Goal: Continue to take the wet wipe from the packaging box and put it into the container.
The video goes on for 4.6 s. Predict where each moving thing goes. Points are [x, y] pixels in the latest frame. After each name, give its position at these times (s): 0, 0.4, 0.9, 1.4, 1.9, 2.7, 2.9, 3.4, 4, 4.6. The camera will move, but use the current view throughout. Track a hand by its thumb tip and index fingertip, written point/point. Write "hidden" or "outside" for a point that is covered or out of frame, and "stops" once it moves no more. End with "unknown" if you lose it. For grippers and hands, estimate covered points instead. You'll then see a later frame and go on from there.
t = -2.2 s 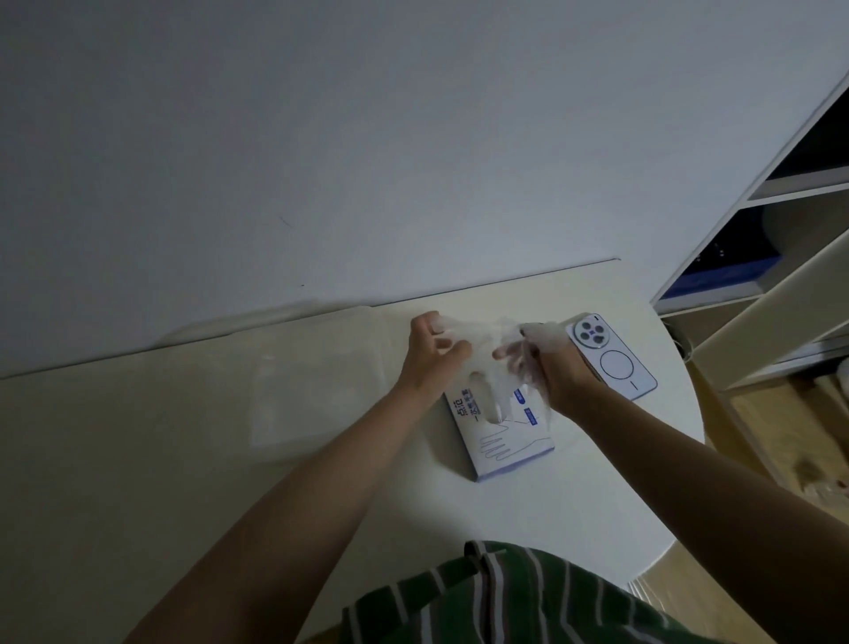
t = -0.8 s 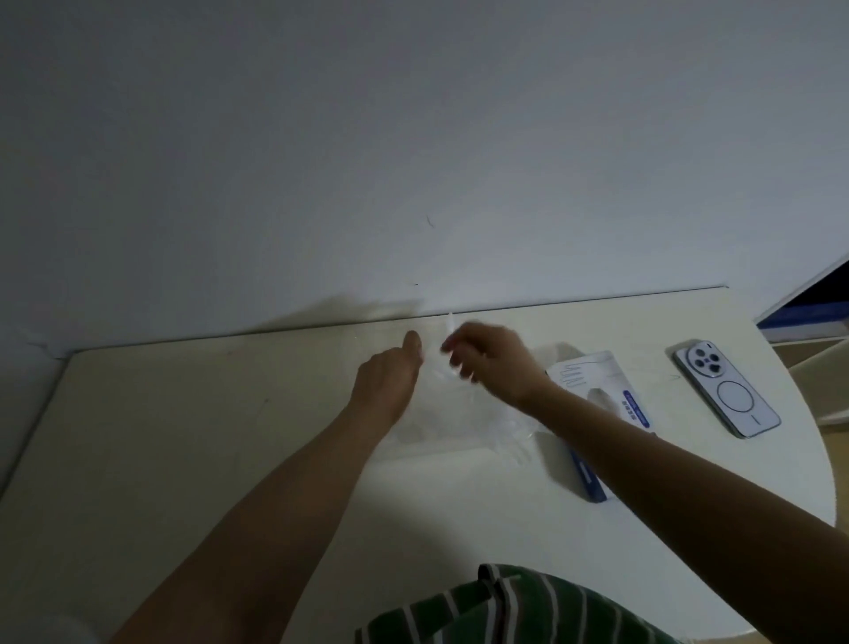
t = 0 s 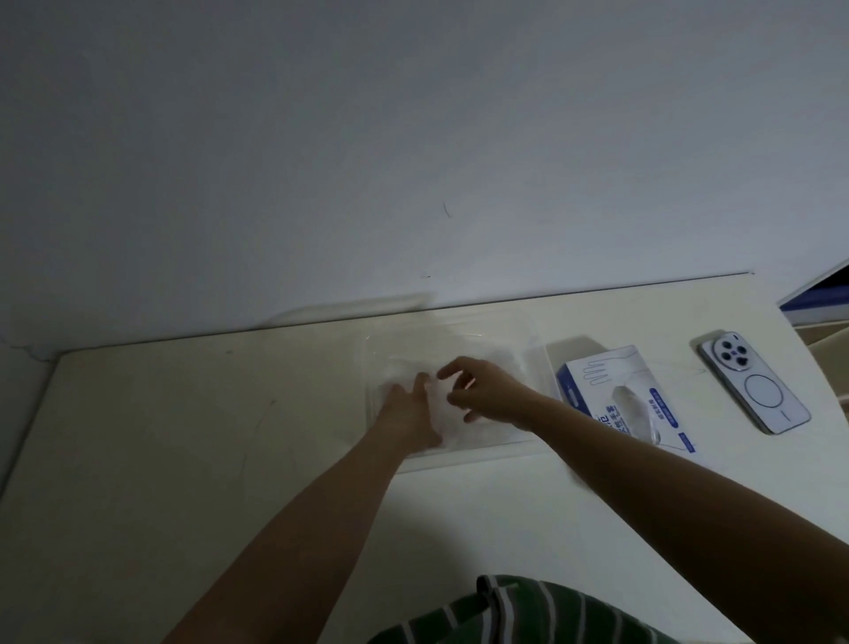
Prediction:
white and blue cardboard box: [626, 409] [626, 409] [626, 409] [627, 425] stops
thin translucent wipe: [444, 402] [454, 402] [516, 423] stops
thin translucent wipe: hidden hidden hidden [635, 415] [649, 415] [670, 402] [669, 401] [688, 403] [704, 391] [734, 392]
left hand: [441, 441]/[422, 372] [432, 437]/[416, 371] [500, 342]/[498, 329] [649, 423]/[632, 394] [654, 450]/[611, 383] [649, 454]/[610, 393] [648, 452]/[608, 392] [650, 452]/[608, 390] [645, 450]/[607, 388] [647, 432]/[620, 393]
right hand: [451, 399]/[442, 373] [467, 425]/[483, 373] [570, 342]/[557, 345] [645, 417]/[651, 413] [659, 410]/[661, 404] [710, 367]/[696, 380] [707, 371]/[689, 371] [723, 367]/[701, 410] [779, 344]/[752, 385] [798, 348]/[784, 360]

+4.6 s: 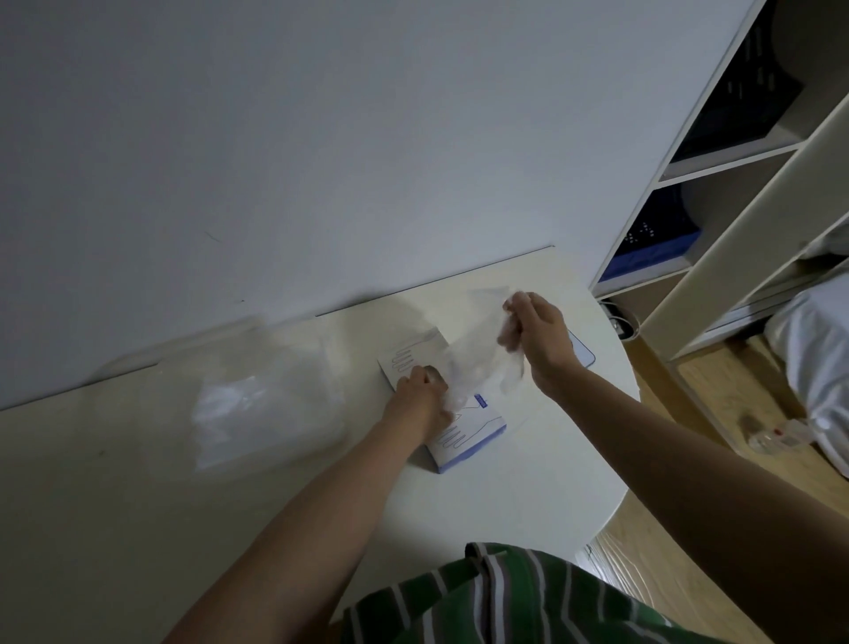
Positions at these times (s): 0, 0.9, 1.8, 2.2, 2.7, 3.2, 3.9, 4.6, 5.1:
thin translucent wipe: [479, 349] [459, 397] [267, 381] [198, 403] [79, 414] [8, 429] [142, 407] [198, 408] [160, 437]
thin translucent wipe: hidden hidden [404, 407] [331, 466] stops
left hand: [446, 402]/[426, 373] [449, 355]/[446, 368] [312, 360]/[314, 339] [299, 341]/[287, 350] [219, 359]/[222, 368] [231, 343]/[255, 351] [200, 404]/[200, 376] [263, 456]/[248, 404] [304, 353]/[296, 381]
right hand: [518, 302]/[505, 314] [463, 318]/[448, 347] [427, 385]/[432, 396] [349, 314]/[352, 306] [278, 350]/[291, 344] [241, 345]/[226, 349] [269, 422]/[271, 401] [290, 413]/[307, 390] [360, 362]/[352, 370]

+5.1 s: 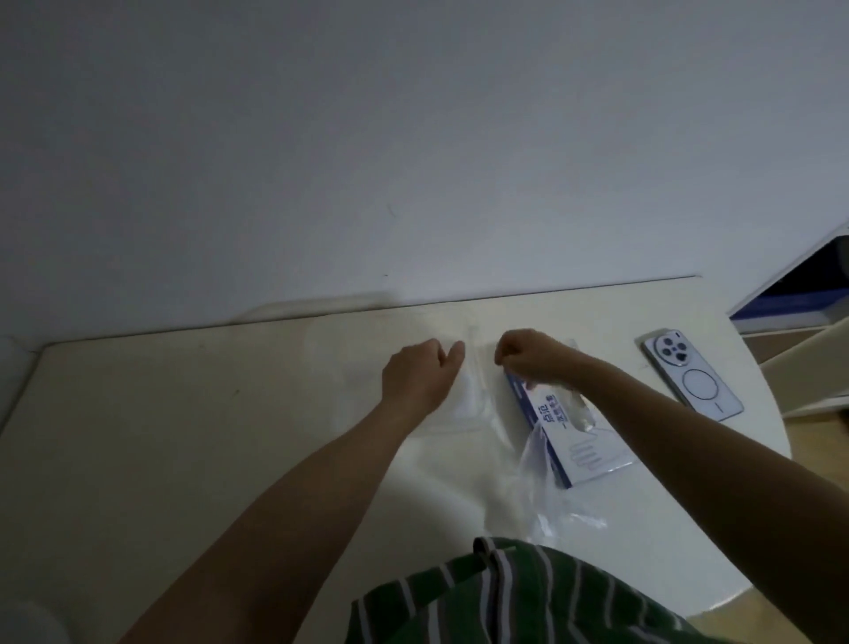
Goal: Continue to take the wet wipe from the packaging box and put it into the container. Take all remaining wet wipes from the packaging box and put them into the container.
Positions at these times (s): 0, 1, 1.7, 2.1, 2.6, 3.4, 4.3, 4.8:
thin translucent wipe: [540, 489] [527, 403] [428, 365] [401, 379] [406, 381] [392, 387] [420, 391] [420, 391]
left hand: [459, 341]/[441, 366] [482, 346]/[470, 357] [399, 308]/[428, 346] [381, 361]/[392, 360] [364, 354]/[383, 334] [365, 423]/[374, 356] [414, 315]/[407, 322] [572, 409]/[551, 380]
right hand: [507, 361]/[499, 367] [507, 338]/[528, 352] [422, 288]/[418, 320] [407, 343]/[394, 347] [405, 409]/[397, 362] [411, 403]/[412, 365] [438, 322]/[424, 321] [571, 417]/[582, 419]

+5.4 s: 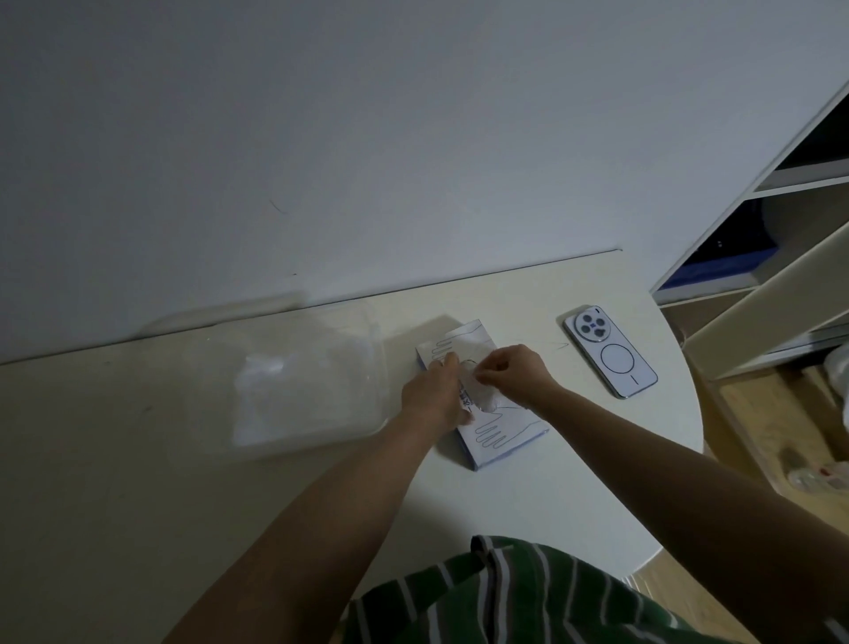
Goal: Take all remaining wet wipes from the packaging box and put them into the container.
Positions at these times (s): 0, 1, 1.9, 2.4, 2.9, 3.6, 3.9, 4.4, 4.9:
thin translucent wipe: [476, 384] [491, 361] [439, 317] [294, 367] [275, 384] [302, 395] [297, 408] stops
left hand: [472, 413]/[454, 367] [475, 410]/[454, 365] [389, 307]/[400, 311] [272, 351]/[277, 359] [231, 377]/[244, 341] [305, 433]/[297, 363] [307, 373]/[295, 360] [409, 370]/[401, 343] [464, 415]/[464, 380]
right hand: [473, 372]/[475, 373] [486, 351]/[490, 345] [422, 295]/[434, 294] [293, 410]/[284, 388] [298, 374]/[298, 372] [324, 401]/[348, 346] [319, 345]/[310, 339] [468, 374]/[483, 395] [476, 374]/[490, 366]

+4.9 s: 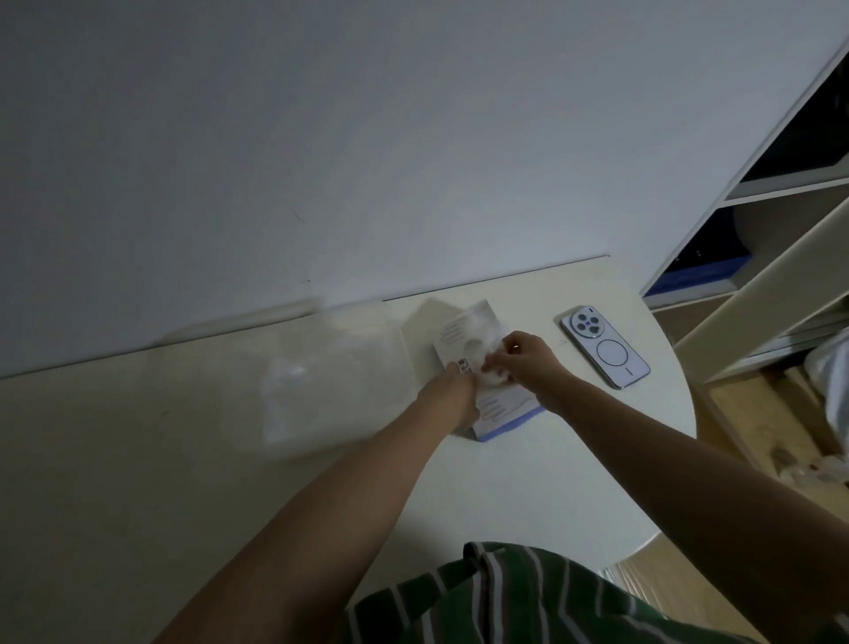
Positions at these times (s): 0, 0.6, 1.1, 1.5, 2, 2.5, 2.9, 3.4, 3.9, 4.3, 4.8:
white and blue cardboard box: [487, 372] [495, 380] [490, 372] [490, 372] [490, 372] [490, 372] [490, 372] [490, 372] [493, 379] [492, 387] [493, 390]
thin translucent wipe: [487, 361] [535, 319] [429, 308] [339, 361] [307, 373] [316, 385] [322, 386] [321, 395] stops
thin translucent wipe: hidden hidden hidden hidden hidden hidden hidden hidden hidden [487, 373] [525, 340]
left hand: [473, 404]/[472, 373] [479, 409]/[485, 382] [387, 288]/[422, 321] [305, 299]/[332, 345] [271, 349]/[282, 342] [325, 390]/[314, 402] [328, 420]/[322, 390] [316, 363]/[317, 356] [485, 367]/[480, 348] [483, 411]/[472, 372] [485, 407]/[470, 368]
right hand: [483, 365]/[496, 358] [524, 307]/[518, 313] [425, 317]/[417, 305] [377, 369]/[341, 363] [331, 379]/[325, 361] [341, 399]/[335, 356] [347, 414]/[345, 357] [344, 362]/[336, 354] [500, 372]/[497, 372] [496, 382]/[491, 386] [526, 314]/[524, 319]

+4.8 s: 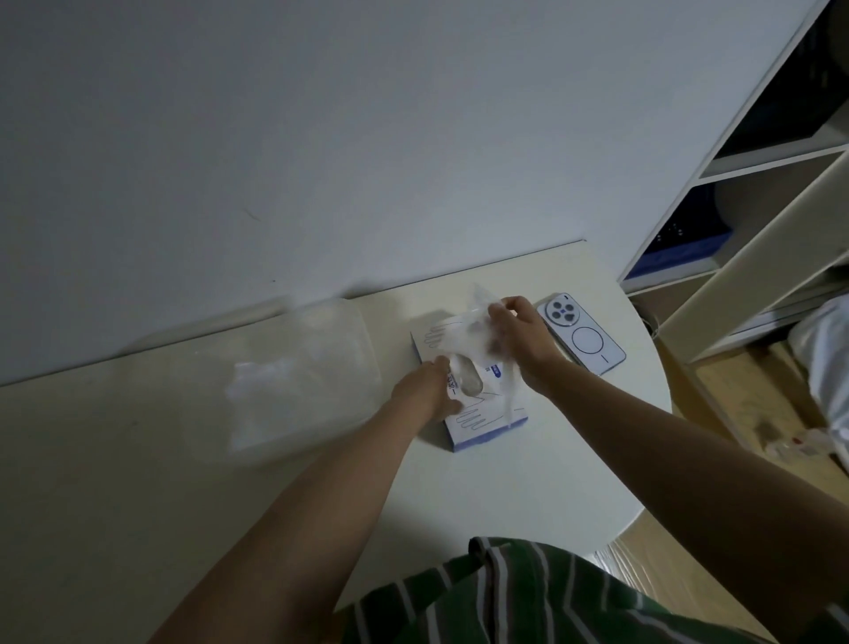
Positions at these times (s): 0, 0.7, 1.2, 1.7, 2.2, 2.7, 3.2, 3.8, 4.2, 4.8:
thin translucent wipe: [480, 339] [344, 355] [259, 383] [264, 375] [283, 389] [274, 395] stops
thin translucent wipe: hidden hidden hidden hidden hidden hidden hidden [467, 345] [470, 309] [392, 332]
left hand: [459, 403]/[444, 364] [340, 324]/[339, 335] [226, 358]/[229, 374] [258, 383]/[268, 357] [300, 444]/[289, 374] [315, 316]/[322, 315] [455, 384]/[443, 357] [455, 402]/[442, 359] [445, 384]/[443, 355] [374, 318]/[372, 329]
right hand: [494, 307]/[492, 312] [371, 348]/[390, 322] [333, 314]/[331, 282] [304, 408]/[292, 368] [320, 423]/[331, 350] [349, 309]/[336, 314] [462, 370]/[460, 366] [491, 315]/[491, 317] [503, 295]/[489, 299] [407, 291]/[411, 302]

